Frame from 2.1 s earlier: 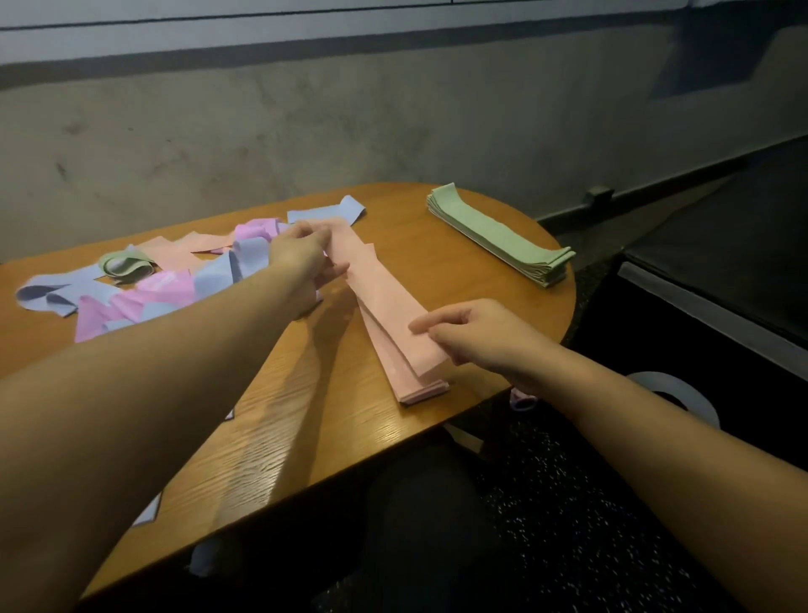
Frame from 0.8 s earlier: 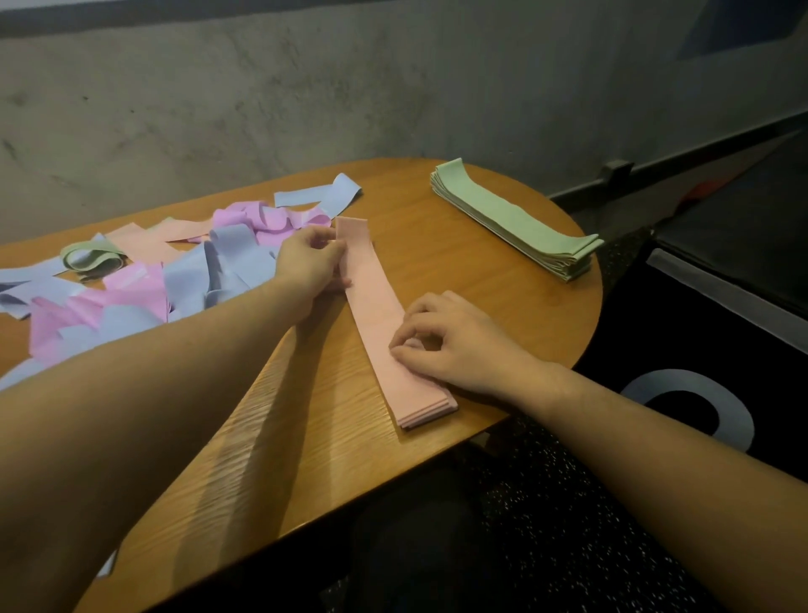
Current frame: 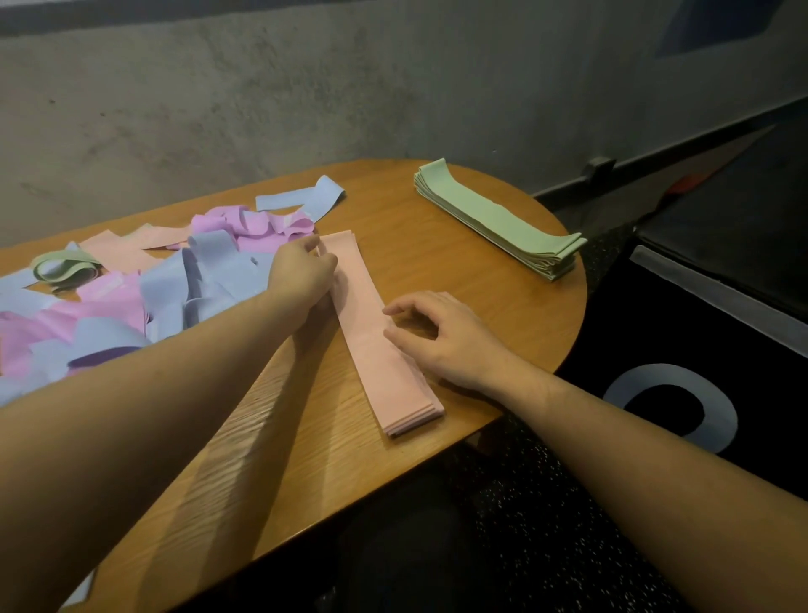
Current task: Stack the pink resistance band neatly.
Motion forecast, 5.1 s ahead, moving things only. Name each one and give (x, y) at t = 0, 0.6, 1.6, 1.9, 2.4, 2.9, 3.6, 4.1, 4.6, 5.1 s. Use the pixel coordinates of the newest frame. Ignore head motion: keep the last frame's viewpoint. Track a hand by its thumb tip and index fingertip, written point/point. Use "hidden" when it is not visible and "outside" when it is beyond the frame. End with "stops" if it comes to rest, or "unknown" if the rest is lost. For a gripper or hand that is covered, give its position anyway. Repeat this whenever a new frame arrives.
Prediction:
pink resistance band: (116, 250) (116, 250) (116, 250) (116, 250) (116, 250) (107, 252) (143, 316) (165, 388) (170, 435) (183, 440)
left hand: (324, 250)/(314, 230) (220, 291)/(241, 282) (62, 288)/(91, 297) (110, 305)/(136, 308) (97, 299)/(120, 307) (103, 301)/(119, 311) (88, 312)/(99, 315) (83, 348)/(137, 377) (129, 373)/(162, 362) (164, 420)/(151, 349)
right hand: (384, 326)/(380, 310) (346, 329)/(332, 309) (142, 306)/(133, 298) (154, 272)/(138, 273) (143, 267)/(134, 255) (124, 267)/(130, 267) (147, 322)/(157, 309) (111, 359)/(126, 359) (136, 431)/(141, 419) (168, 393)/(213, 394)

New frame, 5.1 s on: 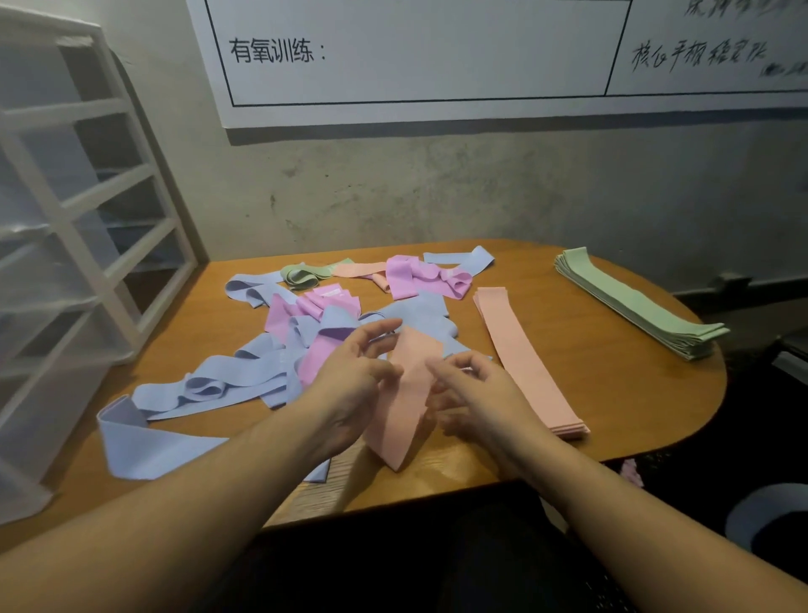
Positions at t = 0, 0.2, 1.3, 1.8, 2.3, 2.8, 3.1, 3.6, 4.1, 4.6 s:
pink resistance band: (404, 394) (416, 399) (500, 337) (512, 304) (538, 327) (524, 336) (524, 348) (525, 358) (527, 373) (527, 373)
left hand: (398, 376)/(405, 327) (413, 385)/(418, 325) (488, 282)/(503, 279) (464, 231)/(480, 226) (486, 258)/(494, 249) (482, 276)/(480, 262) (485, 282)/(478, 269) (488, 290)/(482, 272) (478, 290)/(475, 274) (492, 314)/(488, 306)
right hand: (423, 353)/(431, 368) (447, 334)/(447, 341) (518, 283)/(510, 289) (512, 323)/(505, 328) (556, 353)/(555, 361) (542, 386)/(535, 364) (539, 402)/(539, 380) (542, 400)/(536, 357) (546, 353)/(544, 344) (518, 311)/(519, 288)

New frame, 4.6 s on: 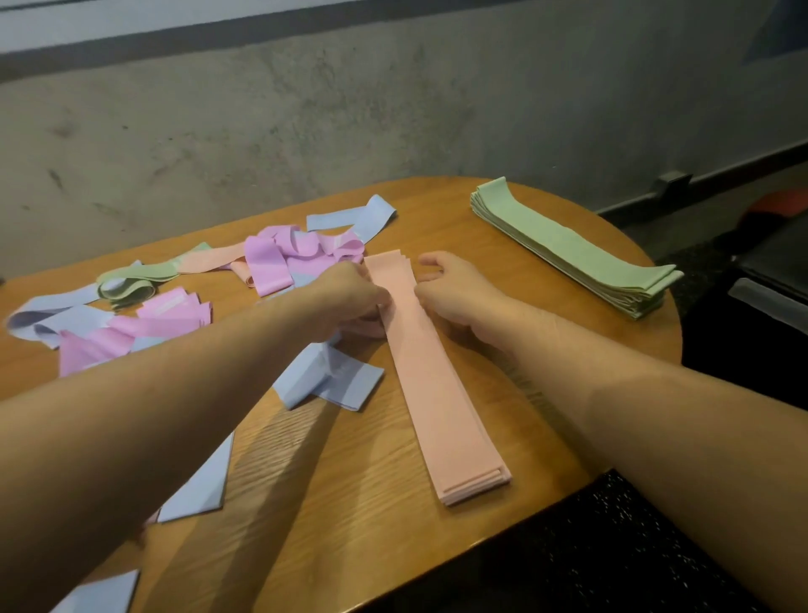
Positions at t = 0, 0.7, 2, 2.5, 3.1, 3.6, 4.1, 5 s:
pink resistance band with white print: (212, 259) (212, 259) (212, 259) (208, 259) (167, 291) (195, 292) (167, 289) (294, 299)
left hand: (386, 297)/(379, 285) (350, 264)/(351, 250) (166, 316)/(181, 336) (170, 315)/(172, 336) (173, 321)/(146, 304) (174, 328)/(166, 305) (165, 353)/(141, 279) (291, 369)/(284, 320)
right hand: (416, 288)/(418, 252) (385, 285)/(381, 260) (188, 273)/(182, 266) (216, 266)/(217, 270) (155, 304)/(182, 301) (153, 274)/(186, 280) (143, 266)/(147, 246) (298, 230)/(302, 212)

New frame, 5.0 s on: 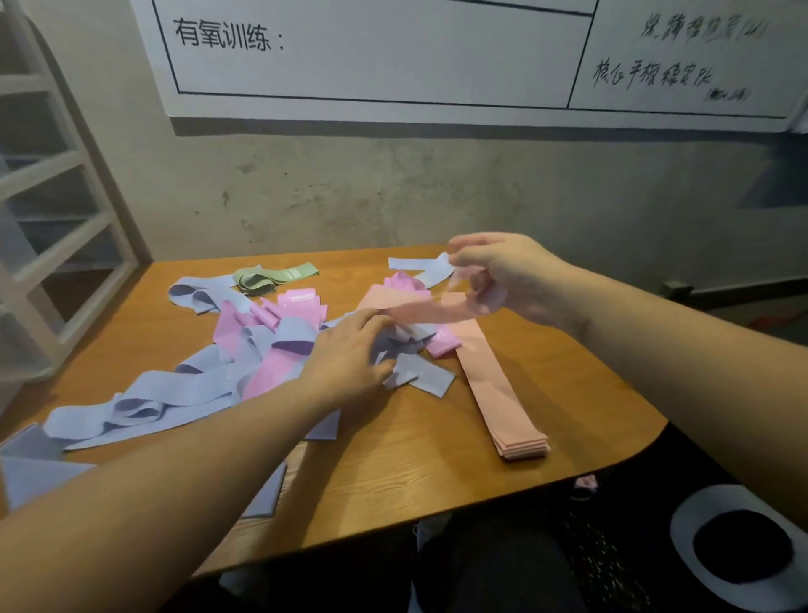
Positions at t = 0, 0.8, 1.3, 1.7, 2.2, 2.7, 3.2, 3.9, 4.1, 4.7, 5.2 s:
pink resistance band with white print: (417, 305) (443, 272) (454, 260) (492, 260) (488, 271) (507, 289) (505, 320) (485, 385) (467, 384) (599, 409) (552, 324)
bunch of purple resistance bands: (427, 322) (427, 322) (436, 313) (433, 313) (402, 317) (394, 348) (417, 370) stops
bunch of blue resistance bands: (414, 356) (414, 356) (391, 347) (374, 364) (348, 362) (346, 357) (369, 354) stops
left hand: (396, 355)/(396, 321) (366, 338)/(360, 339) (417, 328)/(401, 311) (442, 340)/(443, 318) (381, 317)/(365, 318) (372, 342)/(362, 333) (475, 337)/(470, 274) (486, 267)/(515, 247) (473, 245)/(492, 247) (592, 209)/(609, 180) (524, 169)/(562, 205)
right hand: (448, 259)/(444, 251) (468, 263)/(472, 269) (465, 238)/(463, 245) (508, 229)/(501, 233) (502, 238)/(490, 248) (511, 234)/(498, 256) (501, 265)/(492, 298) (506, 237)/(506, 211) (524, 281)/(488, 224) (573, 213)/(562, 153) (536, 306)/(536, 275)

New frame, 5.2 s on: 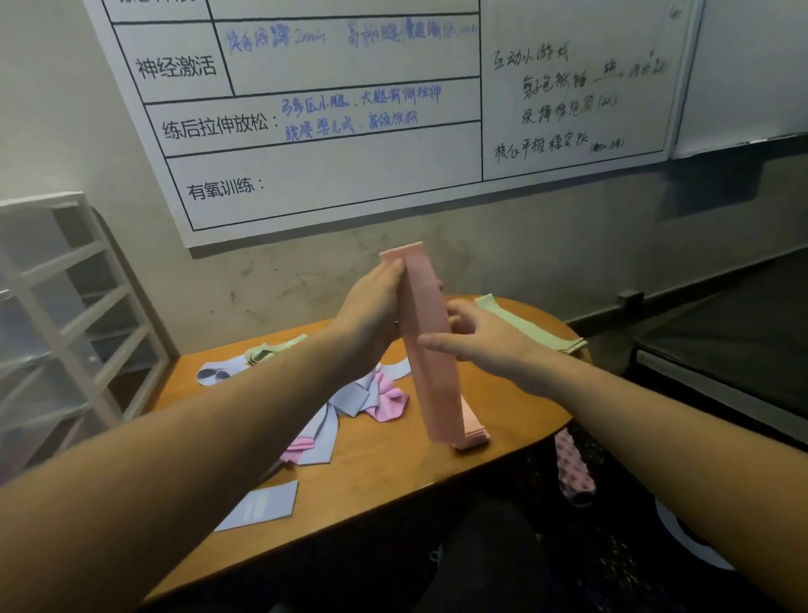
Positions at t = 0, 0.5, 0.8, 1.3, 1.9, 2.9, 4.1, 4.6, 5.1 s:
pink resistance band with white print: (429, 344) (434, 356) (439, 371) (444, 395) (444, 399) (427, 387) (450, 369) (462, 353) (490, 346)
stack of pink resistance bands: (470, 427) (470, 427) (470, 427) (470, 427) (470, 427) (430, 406) (453, 374) (464, 365) (492, 357)
left hand: (396, 263)/(425, 276) (398, 288)/(403, 279) (401, 308)/(404, 300) (421, 335)/(419, 335) (422, 351)/(420, 339) (399, 342)/(404, 335) (400, 347)/(401, 345) (407, 327)/(409, 326) (452, 308)/(451, 309)
right hand: (415, 335)/(422, 317) (446, 390)/(445, 379) (451, 392)/(452, 382) (456, 414)/(459, 393) (451, 423)/(467, 409) (454, 425)/(459, 404) (501, 378)/(495, 357) (515, 370)/(523, 357) (536, 367)/(548, 359)

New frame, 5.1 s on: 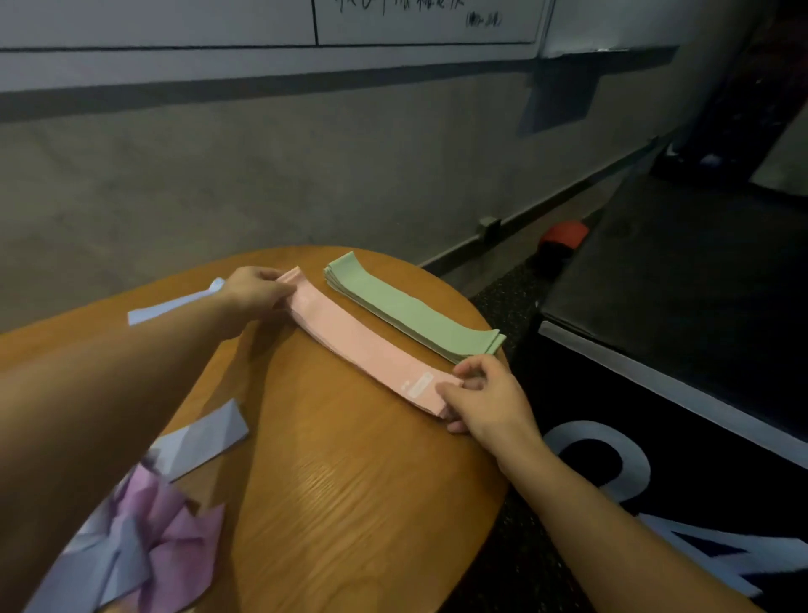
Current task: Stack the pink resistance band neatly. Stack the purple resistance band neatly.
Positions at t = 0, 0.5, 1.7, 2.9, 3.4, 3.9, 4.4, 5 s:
pink resistance band with white print: (364, 348) (369, 346) (325, 373) stops
stack of pink resistance bands: (364, 350) (369, 349) (325, 377) stops
green resistance band: outside outside outside outside outside outside (158, 548) (307, 302)
left hand: (291, 282)/(291, 280) (302, 286)/(288, 273) outside outside outside outside (45, 371)/(104, 334) (163, 164)/(168, 163)
right hand: (441, 384)/(456, 369) (438, 378)/(461, 373) outside outside outside (116, 356)/(81, 351) (89, 349)/(108, 330) (365, 348)/(359, 350)

